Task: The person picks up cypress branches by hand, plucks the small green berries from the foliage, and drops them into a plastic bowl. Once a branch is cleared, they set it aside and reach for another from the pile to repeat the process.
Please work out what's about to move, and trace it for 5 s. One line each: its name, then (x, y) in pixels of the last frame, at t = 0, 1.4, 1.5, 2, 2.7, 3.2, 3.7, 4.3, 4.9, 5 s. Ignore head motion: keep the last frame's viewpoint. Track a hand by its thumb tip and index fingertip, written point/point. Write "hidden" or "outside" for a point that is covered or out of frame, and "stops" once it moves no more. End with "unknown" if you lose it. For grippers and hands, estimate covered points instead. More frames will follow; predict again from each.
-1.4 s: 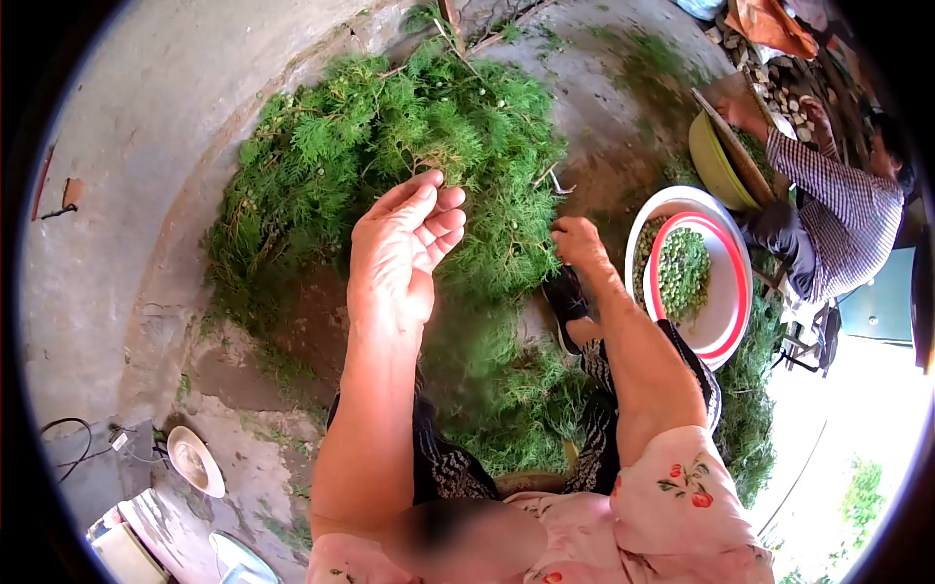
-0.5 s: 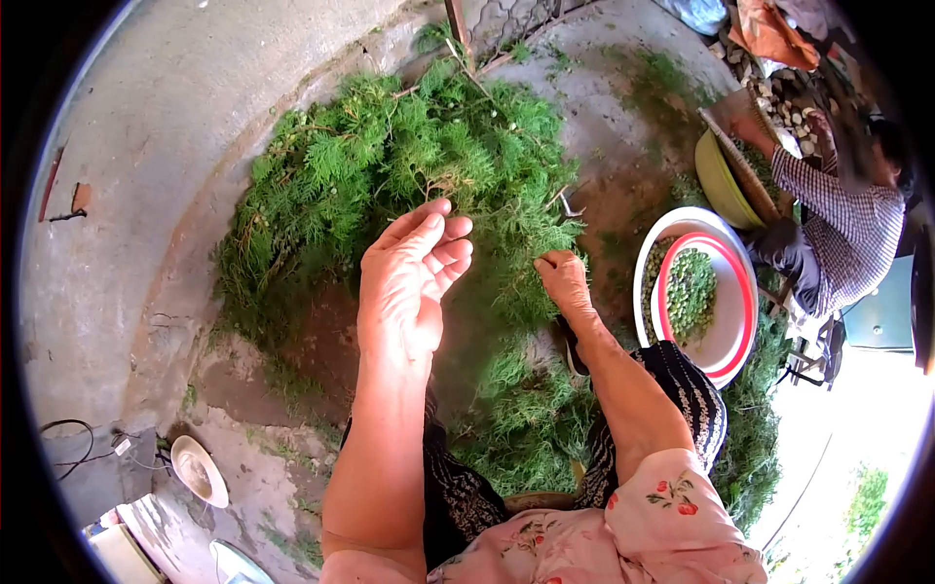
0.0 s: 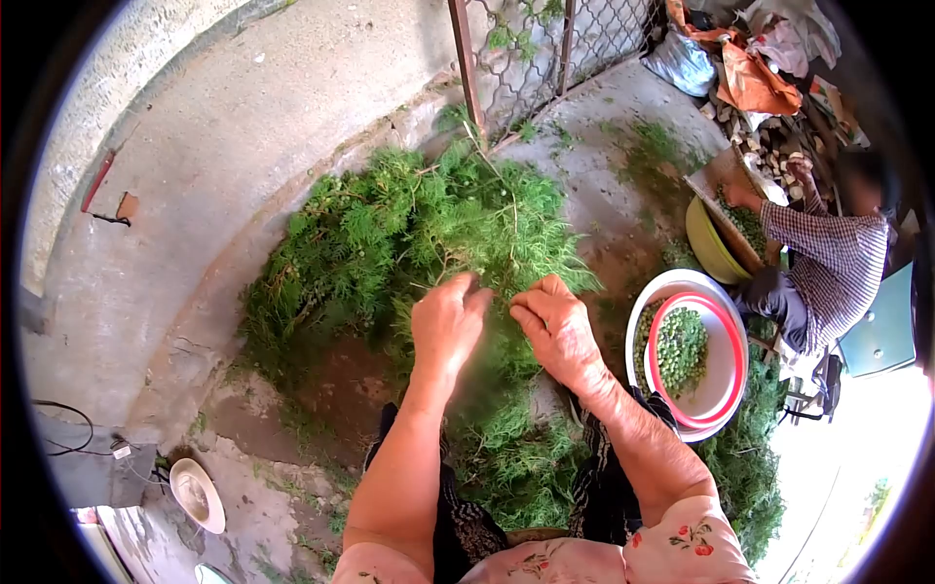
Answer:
large green cypress branch: (504, 263) (492, 261) (489, 261) (497, 276) (494, 289) (508, 288) (495, 254) (484, 232) (465, 251) (461, 252)
left hand: (482, 290)/(473, 276) (498, 282)/(502, 284) (502, 282)/(503, 283) (507, 290)/(504, 295) (484, 274)/(489, 280) (496, 294)/(498, 286) (502, 280)/(500, 264) (483, 267)/(473, 244) (464, 279)/(448, 267) (476, 281)/(458, 269)
right hand: (519, 311)/(520, 303) (521, 284)/(529, 263) (520, 285)/(526, 265) (530, 290)/(522, 283) (577, 254)/(566, 249) (570, 253)/(554, 276) (541, 282)/(535, 270) (530, 290)/(533, 292) (527, 286)/(534, 299) (523, 292)/(534, 309)

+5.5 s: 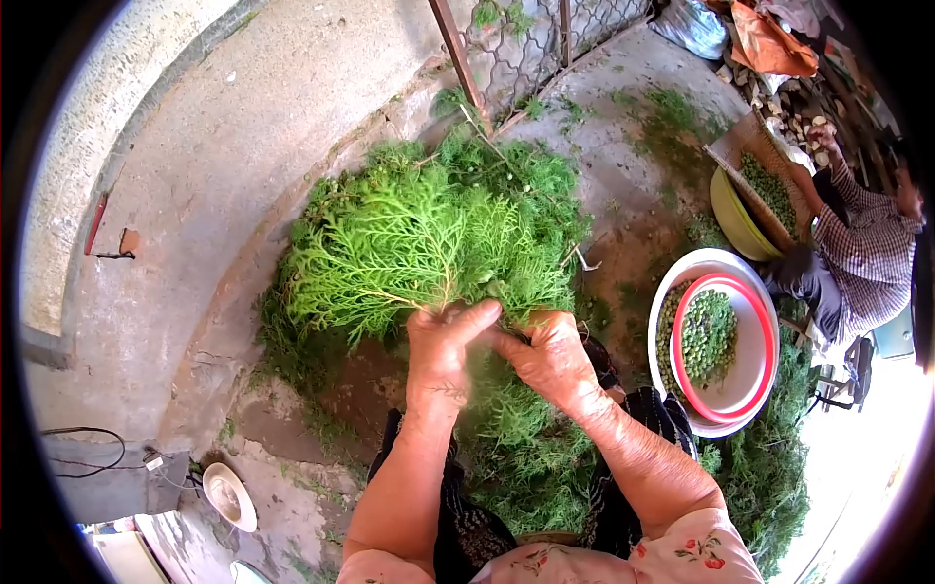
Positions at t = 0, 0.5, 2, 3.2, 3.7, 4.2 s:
large green cypress branch: (431, 263) (418, 267) (462, 265) (418, 282) (459, 288) (531, 302)
left hand: (495, 305)/(481, 282) (494, 307)/(485, 290) (518, 331)/(516, 303) (461, 274)/(464, 279) (516, 308)/(532, 297) (474, 285)/(451, 256)
right hand: (493, 341)/(516, 341) (527, 292)/(535, 271) (513, 313)/(524, 305) (500, 325)/(515, 285) (510, 330)/(529, 316) (574, 293)/(556, 285)

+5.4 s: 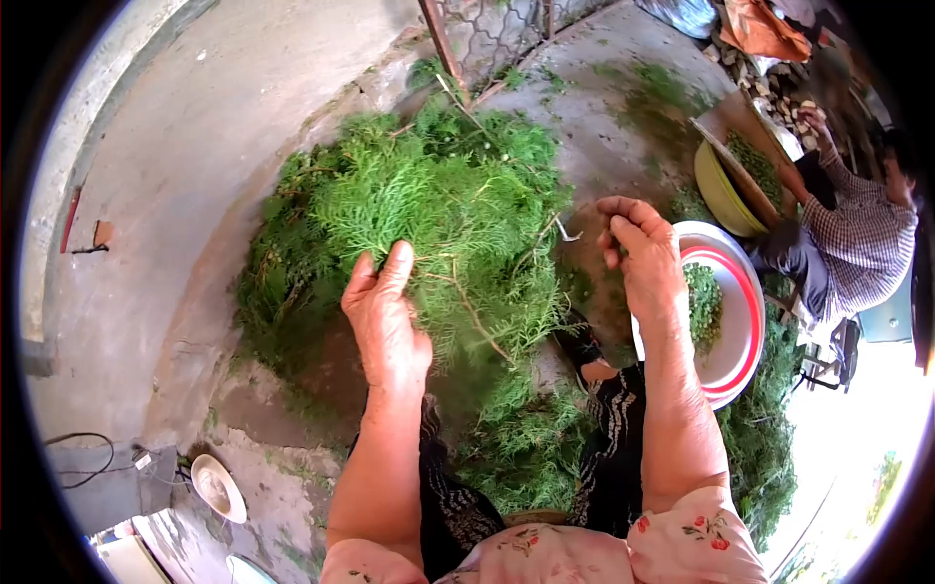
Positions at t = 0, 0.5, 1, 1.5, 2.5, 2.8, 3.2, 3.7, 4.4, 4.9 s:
large green cypress branch: (438, 248) (500, 267) (555, 274) (701, 219) hidden hidden hidden hidden hidden hidden
left hand: (400, 242)/(388, 250) (457, 256)/(425, 247) (535, 288)/(518, 286) (429, 272)/(439, 261) (428, 283)/(435, 272) (446, 286)/(455, 274) (469, 275)/(471, 274) (492, 280)/(490, 282) (483, 285)/(483, 288) (492, 283)/(492, 285)
right hand: (619, 215)/(605, 206) (726, 254)/(733, 241) (586, 277)/(573, 286) (693, 258)/(701, 265) (639, 297)/(637, 289) (583, 306)/(585, 297) (553, 314)/(552, 303) (581, 328)/(585, 314) (577, 342)/(579, 326) (577, 353)/(585, 335)

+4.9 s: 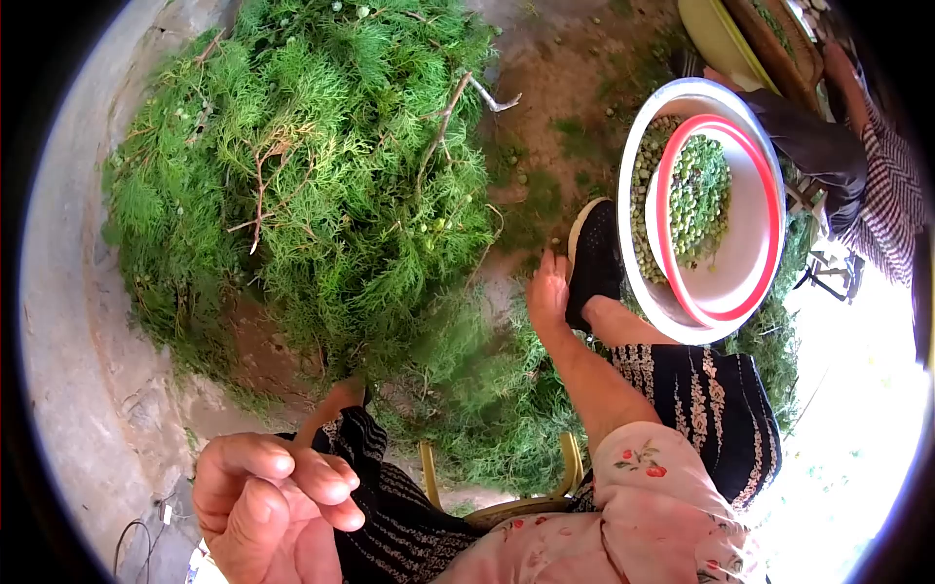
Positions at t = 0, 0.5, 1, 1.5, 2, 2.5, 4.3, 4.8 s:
left hand: (245, 479)/(261, 449) (249, 503)/(281, 461) (286, 517)/(320, 464) (292, 510)/(315, 471) (274, 513)/(305, 473) (269, 494)/(310, 461) (252, 330)/(271, 333) (296, 262)/(316, 269)
right hand: (539, 272)/(548, 246) (538, 261)/(544, 241) (530, 261)/(533, 244) (643, 207)/(652, 197) (546, 195)/(553, 172) (515, 178)/(509, 154) (580, 122)/(587, 118) (548, 134)/(549, 122)

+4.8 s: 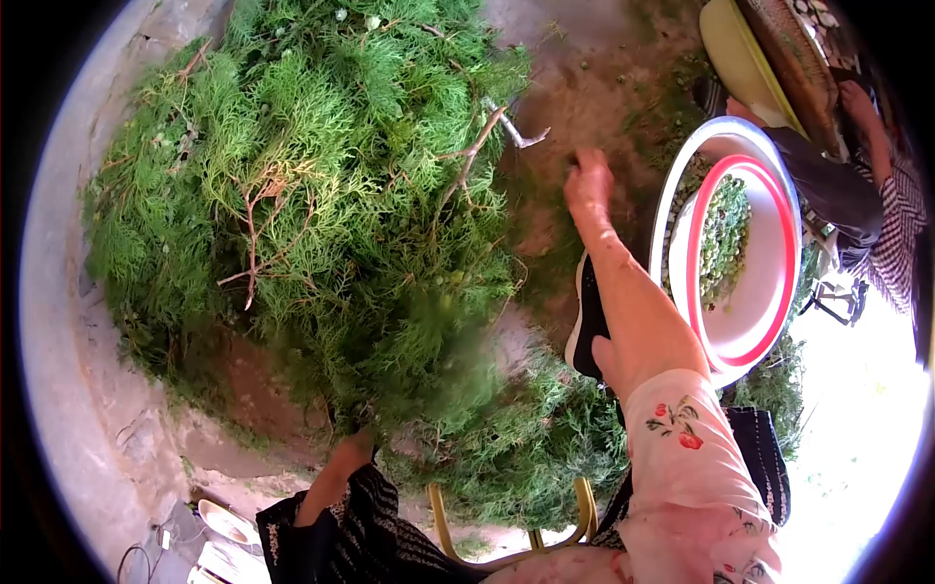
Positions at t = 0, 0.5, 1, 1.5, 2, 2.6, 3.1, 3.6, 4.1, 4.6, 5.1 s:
small green cypress sprig: hidden hidden hidden hidden hidden hidden hidden hidden hidden (411, 458) outside
handful of small green berries: hidden hidden (590, 248) outside (780, 506) hidden hidden hidden hidden hidden hidden
left hand: (340, 467)/(362, 454) outside outside outside outside (528, 580)/(522, 574) (498, 532)/(492, 514) (424, 428)/(406, 397) (451, 340)/(428, 315) (412, 483)/(403, 461) outside
right hand: (572, 171)/(574, 158) (539, 244)/(541, 226) (578, 253)/(578, 242) outside (785, 509)/(791, 496) (816, 443)/(817, 432) (780, 534)/(779, 526) (765, 571)/(763, 556) (779, 567)/(776, 553) outside/(740, 581) outside

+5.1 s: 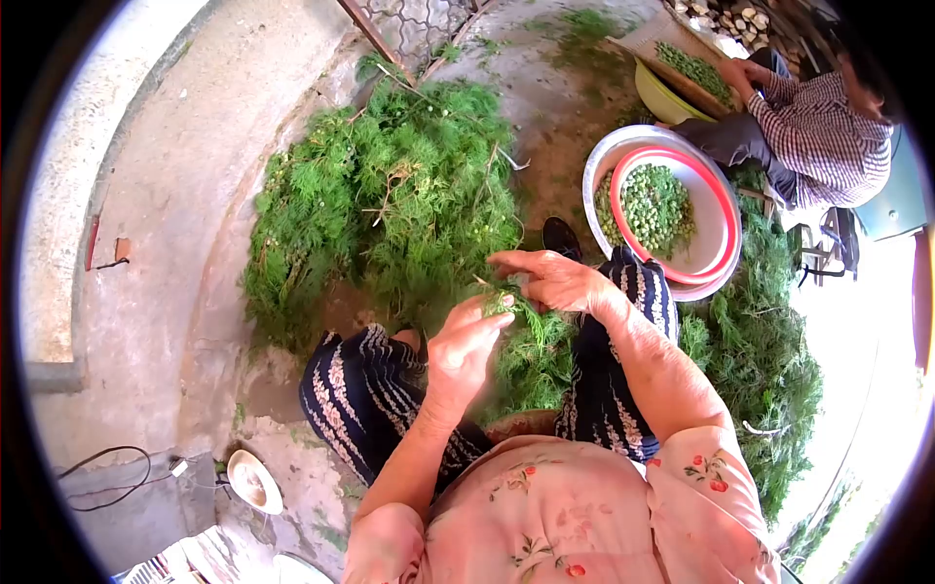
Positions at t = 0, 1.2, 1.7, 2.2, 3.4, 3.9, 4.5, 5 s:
small green cypress sprig: (519, 310) (511, 313) (513, 300) (548, 266) hidden hidden hidden hidden
left hand: (502, 328)/(507, 314) (498, 330)/(511, 319) (465, 333)/(472, 325) (438, 333)/(443, 324) (500, 379)/(498, 375) (483, 341)/(476, 330) (511, 292)/(507, 283) (492, 288)/(490, 278)
right hand: (526, 293)/(493, 264) (545, 261)/(537, 272) (550, 257)/(546, 256) (566, 251)/(568, 249) (555, 350)/(549, 329) (543, 342)/(546, 328) (548, 346)/(534, 321) (543, 336)/(545, 319)

